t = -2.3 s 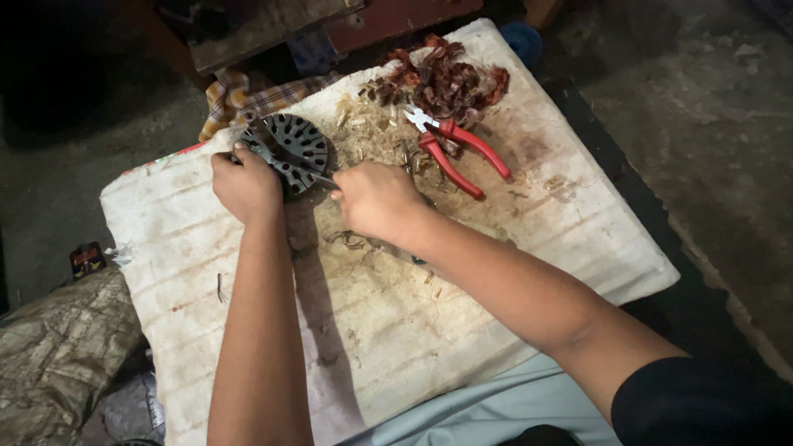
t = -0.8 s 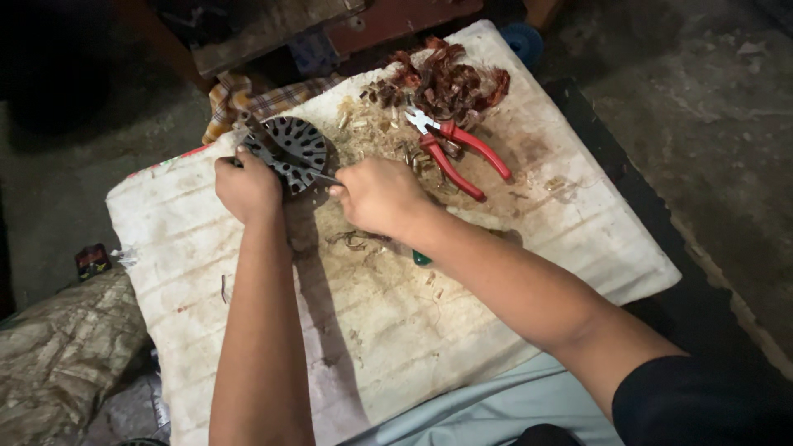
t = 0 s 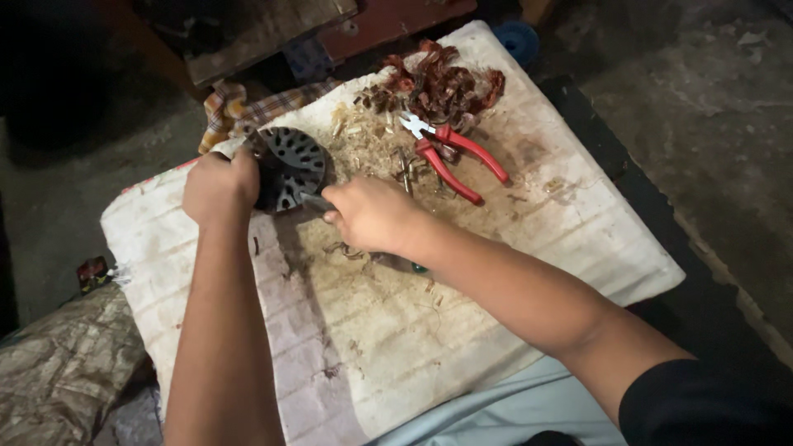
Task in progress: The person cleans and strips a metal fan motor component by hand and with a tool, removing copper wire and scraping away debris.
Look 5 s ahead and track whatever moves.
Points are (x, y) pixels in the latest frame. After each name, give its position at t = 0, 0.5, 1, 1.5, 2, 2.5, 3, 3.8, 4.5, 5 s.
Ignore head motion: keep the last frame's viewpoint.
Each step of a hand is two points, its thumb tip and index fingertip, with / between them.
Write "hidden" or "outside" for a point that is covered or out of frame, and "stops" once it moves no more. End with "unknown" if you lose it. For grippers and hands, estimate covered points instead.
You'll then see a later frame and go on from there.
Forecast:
flat steel chisel with pale handle: (384, 225) (385, 221) (385, 217) (375, 191) (392, 204) (387, 210) (381, 196) (394, 203) (372, 163) (407, 193)
left hand: (240, 149)/(225, 168) (246, 145)/(239, 156) (246, 143)/(238, 156) (245, 138)/(239, 157) (248, 148)/(229, 165) (251, 140)/(239, 154) (255, 145)/(243, 165) (249, 143)/(241, 154) (252, 140)/(239, 158) (251, 145)/(239, 163)
right hand: (328, 215)/(341, 210) (338, 207)/(347, 209) (339, 204)/(339, 194) (329, 175)/(332, 178) (338, 199)/(348, 204) (339, 200)/(344, 197) (325, 178)/(327, 180) (340, 197)/(346, 198) (322, 145)/(324, 150) (334, 188)/(341, 193)

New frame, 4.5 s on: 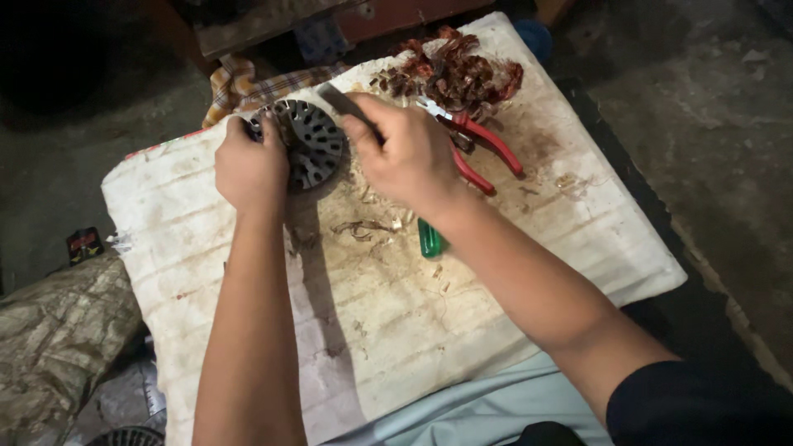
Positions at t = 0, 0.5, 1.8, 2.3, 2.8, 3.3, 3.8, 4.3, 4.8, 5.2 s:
flat steel chisel with pale handle: (399, 146) (428, 181) (403, 140) (435, 163) (419, 160) stops
green-handled screwdriver: (429, 230) (429, 230) (429, 230) (429, 230) (373, 163) (378, 163) (367, 162) (355, 176) (342, 176) (328, 132)
left hand: (268, 118)/(252, 135) (265, 122)/(251, 141) (266, 121)/(255, 142) (262, 122)/(246, 143) (258, 127)/(244, 141) (249, 125)/(239, 144) (250, 129)/(241, 140) (251, 128)/(242, 139) (263, 127)/(252, 142) (248, 118)/(239, 142)
right hand: (346, 125)/(345, 131) (351, 172)/(356, 178) (361, 125)/(353, 115) (400, 190)/(397, 169) (397, 190)/(382, 156) (411, 181)/(384, 163) (392, 180)/(379, 163) (362, 191)/(356, 169) (382, 186)/(362, 169) (369, 130)/(364, 106)

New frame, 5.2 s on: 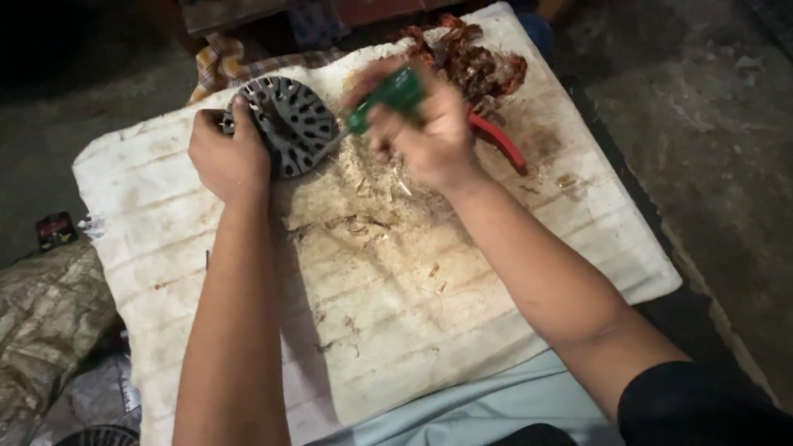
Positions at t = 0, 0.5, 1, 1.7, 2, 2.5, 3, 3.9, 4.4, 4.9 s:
flat steel chisel with pale handle: (423, 152) (423, 152) (430, 166) (430, 170) (410, 173) (403, 178) (414, 162) (409, 183) (407, 176) (424, 169)
green-handled screwdriver: (365, 114) (400, 94) (364, 84) stops
left hand: (240, 99)/(228, 124) (246, 106)/(223, 92) (241, 111)/(225, 100) (237, 107)/(231, 103) stops
right hand: (373, 118)/(369, 92) (410, 140)/(392, 114) (418, 164)/(403, 124) (405, 174)/(382, 147) (389, 174)/(363, 158) (384, 176)/(347, 141) (365, 140)/(345, 115) (380, 174)/(349, 155) (382, 174)/(355, 153) (386, 160)/(360, 142)

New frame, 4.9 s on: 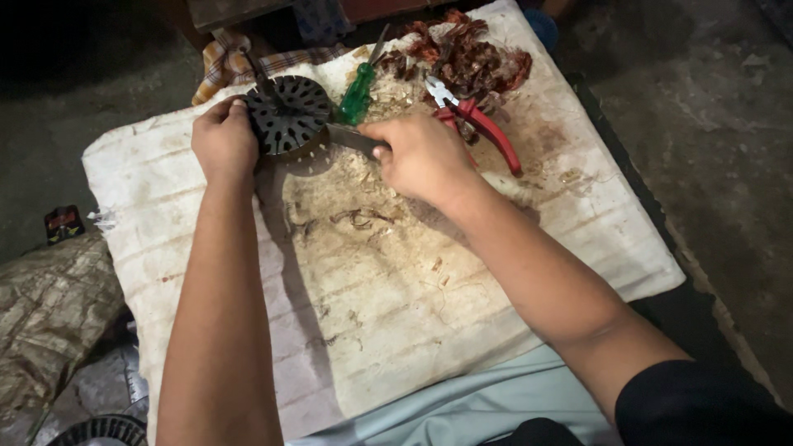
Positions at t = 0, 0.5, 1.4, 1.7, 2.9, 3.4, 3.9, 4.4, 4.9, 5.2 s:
flat steel chisel with pale handle: (428, 166) (428, 155) (429, 166) (431, 159) (431, 165) (431, 162) (426, 149) (428, 162) (397, 125) (442, 157)
left hand: (237, 102)/(238, 99) (239, 103)/(237, 98) (248, 114)/(241, 120) (248, 96)/(242, 98) (248, 107)/(236, 109) (257, 94)/(246, 89) (258, 94)/(247, 90) (252, 104)/(241, 92) (253, 106)/(242, 96) (259, 107)/(238, 99)
right hand: (390, 157)/(364, 139) (394, 148)/(365, 127) (377, 166)/(359, 149) (380, 154)/(361, 139) (374, 161)/(354, 145) (383, 163)/(362, 150) (376, 141)/(352, 119) (379, 156)/(360, 140) (364, 120)/(346, 97) (388, 151)/(370, 136)

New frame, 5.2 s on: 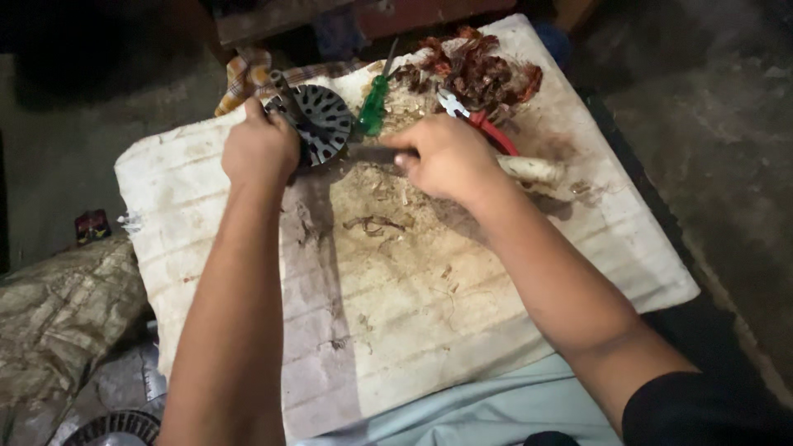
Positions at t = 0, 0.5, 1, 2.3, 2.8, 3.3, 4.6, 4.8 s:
flat steel chisel with pale handle: (452, 162) (443, 167) (439, 169) (439, 173) (436, 161) (443, 168) (415, 144) (431, 160)
left hand: (275, 113)/(256, 105) (272, 112)/(255, 101) (268, 111)/(257, 109) (272, 120)/(255, 115) (274, 120)/(255, 118) (276, 123)/(255, 126) (283, 127)/(254, 91) (284, 128)/(258, 94)
right hand: (399, 156)/(381, 141) (391, 167)/(369, 150) (394, 165)/(371, 152) (390, 170)/(371, 159) (388, 152)/(367, 140) (389, 164)/(374, 150) (386, 141)/(362, 118) (383, 163)/(362, 144)

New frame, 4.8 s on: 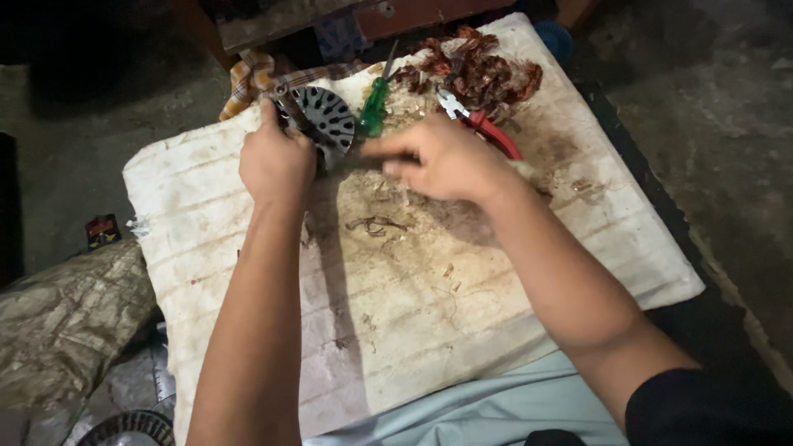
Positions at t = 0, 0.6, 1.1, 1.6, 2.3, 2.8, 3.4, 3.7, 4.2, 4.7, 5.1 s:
flat steel chisel with pale handle: (434, 161) (432, 223) stops
green-handled screwdriver: (379, 89) (378, 83) (377, 93) (372, 114) (364, 132) (369, 131) (377, 115) (364, 131) (353, 156) (372, 127) (356, 138)
left hand: (290, 132)/(265, 100) (286, 124)/(265, 126) (289, 122)/(264, 123) (289, 123)/(265, 127) (289, 123)/(265, 124) (288, 123)/(264, 127) (273, 119)/(265, 136) (266, 121)/(267, 138) (268, 120)/(266, 138) (257, 122)/(262, 147) (261, 121)/(263, 146)
right hand: (386, 165)/(365, 147) (372, 130)/(354, 99) (383, 78)/(381, 58) (328, 118)/(358, 96) (325, 138)/(360, 129) (323, 145)/(354, 132) (346, 115)/(360, 124) (323, 138)/(345, 133) (313, 159)/(340, 153) (331, 130)/(353, 133) (315, 147)/(342, 148)

